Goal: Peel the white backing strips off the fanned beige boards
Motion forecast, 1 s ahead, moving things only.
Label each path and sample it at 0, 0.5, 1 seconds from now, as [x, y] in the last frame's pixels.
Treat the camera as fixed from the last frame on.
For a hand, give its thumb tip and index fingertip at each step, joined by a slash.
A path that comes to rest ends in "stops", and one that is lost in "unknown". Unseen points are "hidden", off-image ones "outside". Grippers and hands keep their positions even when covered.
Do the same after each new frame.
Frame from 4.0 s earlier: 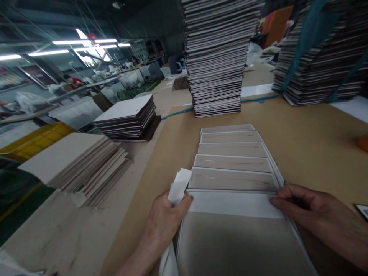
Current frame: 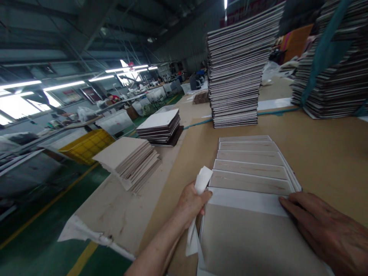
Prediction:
right hand: [302, 219]/[280, 205] [308, 217]/[283, 210] [314, 219]/[291, 213]

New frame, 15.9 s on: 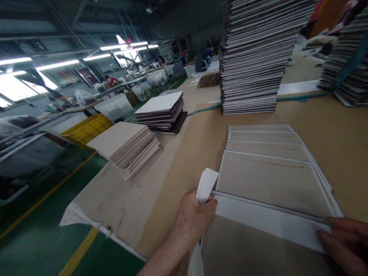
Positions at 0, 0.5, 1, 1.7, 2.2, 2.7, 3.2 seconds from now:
bunch of white strips: [205, 190] [202, 188] [204, 188] [206, 189] [208, 190] [209, 189] [215, 210]
single white strip: [266, 220] [258, 215] [258, 212] [259, 213] [264, 216] [260, 214] [264, 220]
white-edged beige board: [262, 249] [262, 249] [262, 249] [262, 249] [262, 249] [262, 249] [263, 263]
left hand: [213, 201]/[211, 205] [219, 195]/[211, 202] [221, 194]/[211, 201] [219, 194]/[213, 203] [214, 197]/[213, 204] [214, 198]/[214, 202] [206, 215]/[223, 205]

